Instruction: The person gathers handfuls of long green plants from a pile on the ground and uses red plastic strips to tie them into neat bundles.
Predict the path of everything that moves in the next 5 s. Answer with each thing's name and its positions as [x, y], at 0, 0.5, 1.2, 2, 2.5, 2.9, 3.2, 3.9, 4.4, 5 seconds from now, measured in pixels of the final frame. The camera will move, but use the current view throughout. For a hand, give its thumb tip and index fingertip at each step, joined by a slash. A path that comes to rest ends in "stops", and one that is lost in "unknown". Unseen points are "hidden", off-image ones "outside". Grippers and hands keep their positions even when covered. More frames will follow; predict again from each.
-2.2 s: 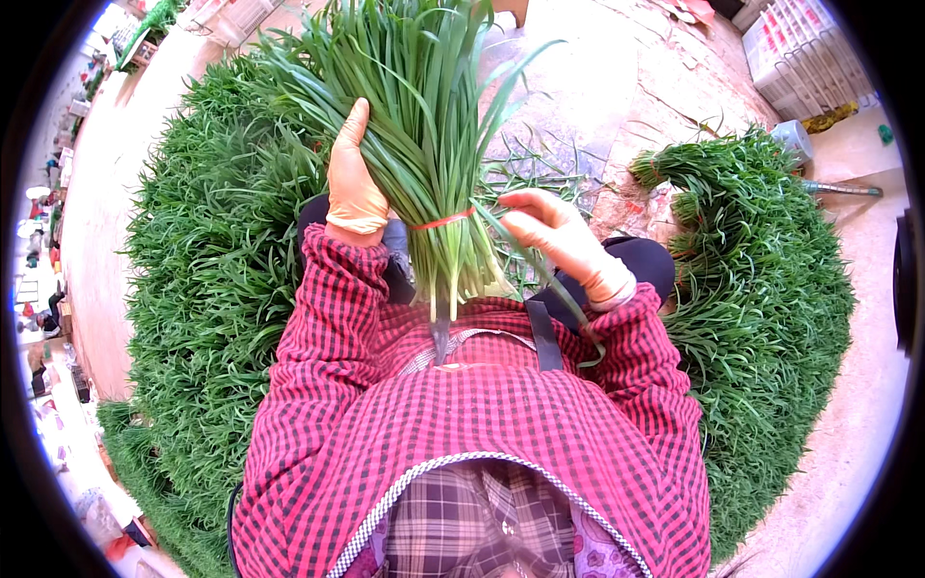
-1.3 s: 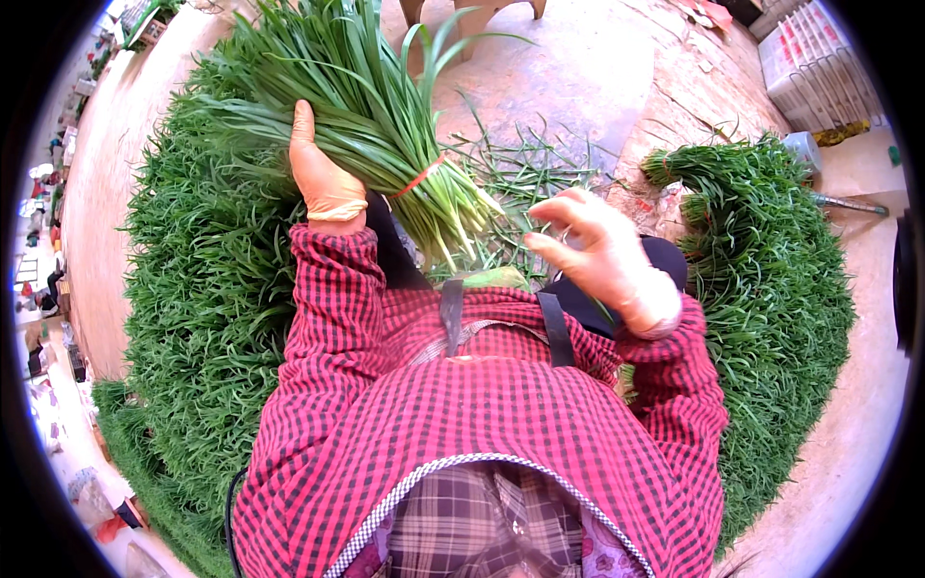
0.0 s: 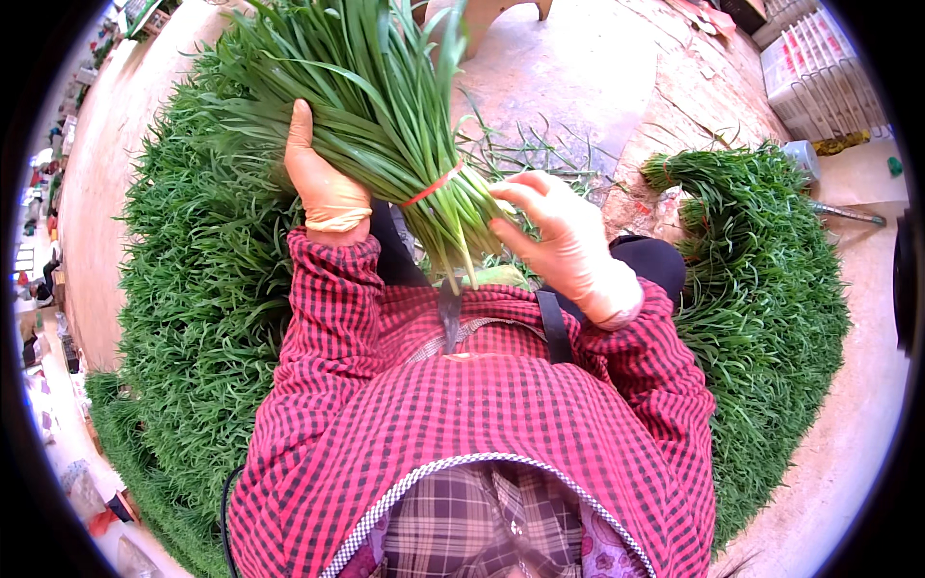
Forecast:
bundle of green chives with red tie: [383, 127] [384, 130] [337, 118] [467, 127] [354, 155] [356, 155] [344, 148] [343, 131] [364, 133] [348, 135]
left hand: [298, 108]/[322, 88] [300, 102]/[325, 83] [249, 105]/[278, 83] [427, 140]/[487, 145] [348, 128]/[408, 99] [337, 139]/[403, 106] [316, 142]/[370, 107] [309, 136]/[333, 114] [333, 131]/[357, 112] [314, 134]/[339, 111]
right hand: [508, 223]/[511, 190] [498, 208]/[504, 203] [663, 219]/[670, 205] [494, 194]/[493, 164] [479, 254]/[478, 242] [455, 251]/[462, 254] [487, 271]/[495, 276] [492, 217]/[488, 165] [467, 192]/[470, 188] [523, 299]/[523, 290]

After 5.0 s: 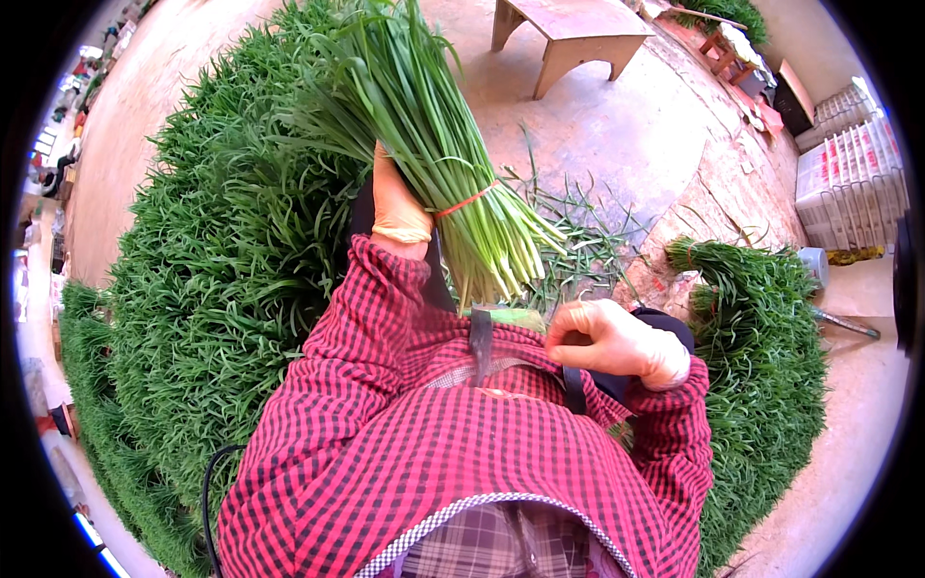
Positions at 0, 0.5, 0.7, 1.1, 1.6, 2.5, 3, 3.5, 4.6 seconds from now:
bundle of green chives with red tie: [426, 142] [451, 149] [442, 149] [375, 137] [394, 143] [378, 133] [484, 117] [561, 159] [588, 193]
left hand: [393, 129]/[425, 115] [419, 134]/[448, 124] [402, 131]/[434, 119] [337, 139]/[364, 115] [368, 140]/[412, 122] [341, 136]/[370, 115] [460, 132]/[474, 114] [537, 164]/[533, 139] [510, 163]/[524, 180]
right hand: [554, 345]/[555, 336] [525, 227]/[536, 222] [534, 243]/[544, 245] [618, 321]/[620, 313] [537, 246]/[532, 233] [608, 297]/[610, 289] [505, 189]/[555, 121] [604, 163]/[613, 147] [586, 240]/[566, 227]

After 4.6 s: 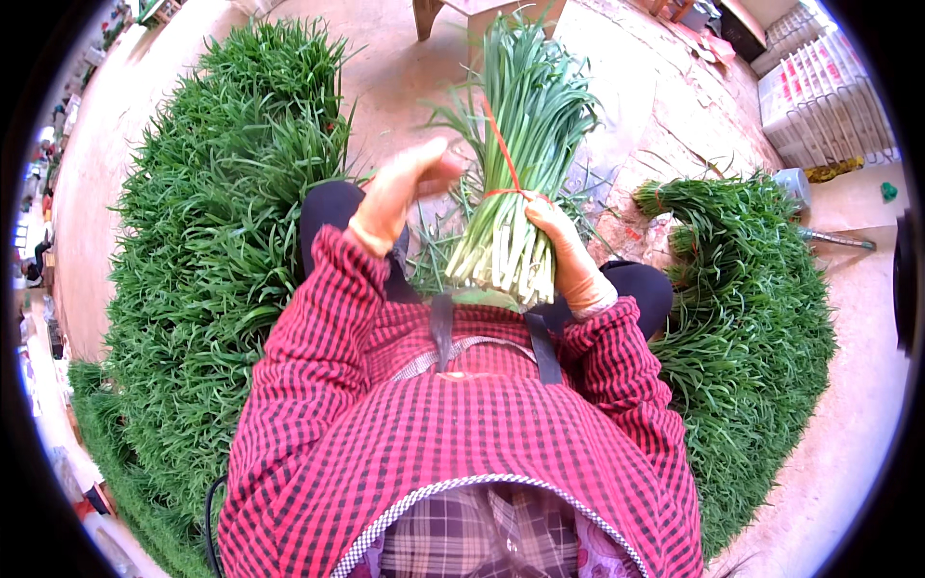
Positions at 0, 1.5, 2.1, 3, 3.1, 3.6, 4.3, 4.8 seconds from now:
bundle of green chives with red tie: [520, 159] [385, 157] [295, 178] [330, 183] [332, 180] [301, 191] [310, 188] [354, 128]
left hand: [434, 148]/[455, 161] [314, 161]/[354, 135] [245, 183]/[275, 145] [273, 191]/[304, 157] [279, 188]/[311, 154] [250, 192]/[278, 154] [257, 197]/[283, 160] [302, 150]/[327, 118]
right hand: [527, 207]/[507, 199] [455, 271]/[462, 269] [578, 324]/[583, 315] [430, 227]/[433, 228] [432, 232]/[437, 234] [543, 277]/[550, 270] [497, 304]/[509, 297] [479, 214]/[518, 105]

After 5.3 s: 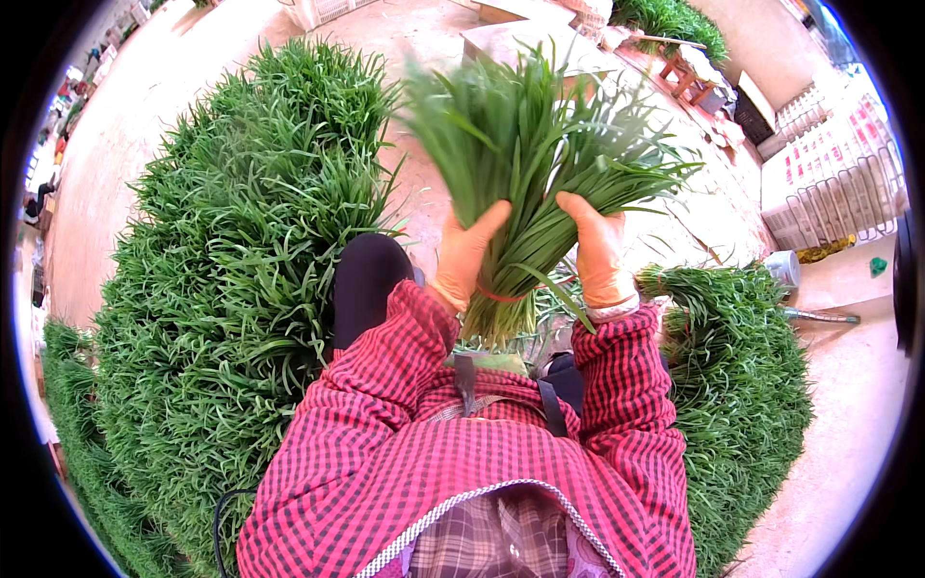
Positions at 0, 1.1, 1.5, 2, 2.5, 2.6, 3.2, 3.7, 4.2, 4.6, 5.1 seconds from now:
bundle of green chives with red tie: [528, 195] [482, 144] [402, 163] stops
bundle of green chives with red tie: [684, 283] [684, 283] [684, 283] [684, 283] [684, 283] [684, 283] [684, 283] [684, 283] [684, 283] [684, 283] [682, 259]
left hand: [503, 205]/[497, 183] [439, 143]/[438, 141] [377, 169]/[375, 165] [374, 166]/[349, 161] [524, 232]/[523, 232] [536, 259]/[531, 259] [568, 229]/[574, 221] [526, 225]/[521, 216] [482, 269]/[478, 257] [474, 328]/[462, 316] [507, 305]/[498, 295]
right hand: [560, 196]/[573, 174] [500, 143]/[507, 132] [428, 148]/[429, 137] [473, 170]/[481, 151] [469, 124]/[465, 113] [443, 109]/[438, 99] [382, 113]/[380, 114] [584, 161]/[582, 156] [570, 433]/[570, 434] [683, 308]/[677, 308] [684, 270]/[687, 266]

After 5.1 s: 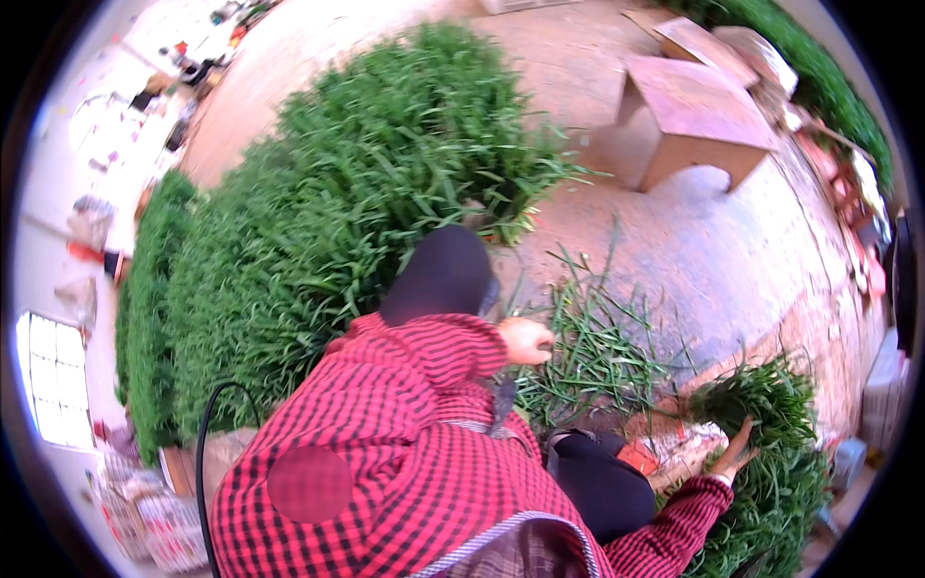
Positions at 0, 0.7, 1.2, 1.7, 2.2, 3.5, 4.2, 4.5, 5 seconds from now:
bundle of green chives with red tie: [754, 402] [509, 233] [476, 234] [476, 235] [443, 208] [454, 228] [432, 210] [427, 215] [435, 222]
left hand: [546, 358]/[547, 344] [484, 228]/[553, 234] [437, 210]/[478, 207] [430, 209]/[473, 206] [405, 195]/[442, 187] [416, 208]/[449, 205] [392, 199]/[428, 187] [390, 202]/[424, 192] [394, 204]/[431, 191]
right hand: [750, 415]/[757, 411] [642, 269]/[690, 160] [532, 374]/[544, 348] [491, 373]/[500, 372] [601, 465]/[618, 459] [455, 338]/[465, 331] [472, 373]/[470, 352] [534, 408]/[544, 400] [463, 369]/[477, 369]

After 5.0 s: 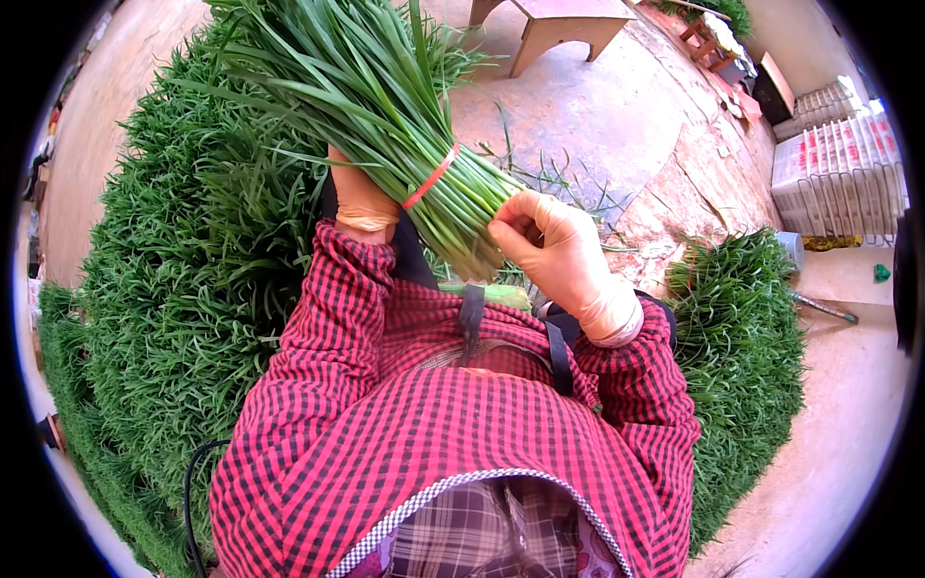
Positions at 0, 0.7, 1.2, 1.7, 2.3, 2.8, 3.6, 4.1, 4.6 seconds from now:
bundle of green chives with red tie: [383, 123] [342, 121] [375, 121] [368, 121] [376, 118] [339, 119] [523, 120] [553, 145] [565, 146]
left hand: [335, 118]/[375, 90] [301, 118]/[337, 90] [331, 118]/[367, 95] [319, 118]/[356, 93] [329, 114]/[368, 86] [301, 115]/[335, 87] [457, 127]/[474, 118] [515, 67]/[537, 74] [497, 215]/[528, 228]
right hand: [494, 232]/[505, 228] [590, 253]/[592, 242] [515, 223]/[516, 217] [524, 270]/[524, 243] [465, 243]/[481, 239] [594, 289]/[601, 279] [576, 137]/[586, 116] [546, 201]/[537, 179] [600, 194]/[565, 179]

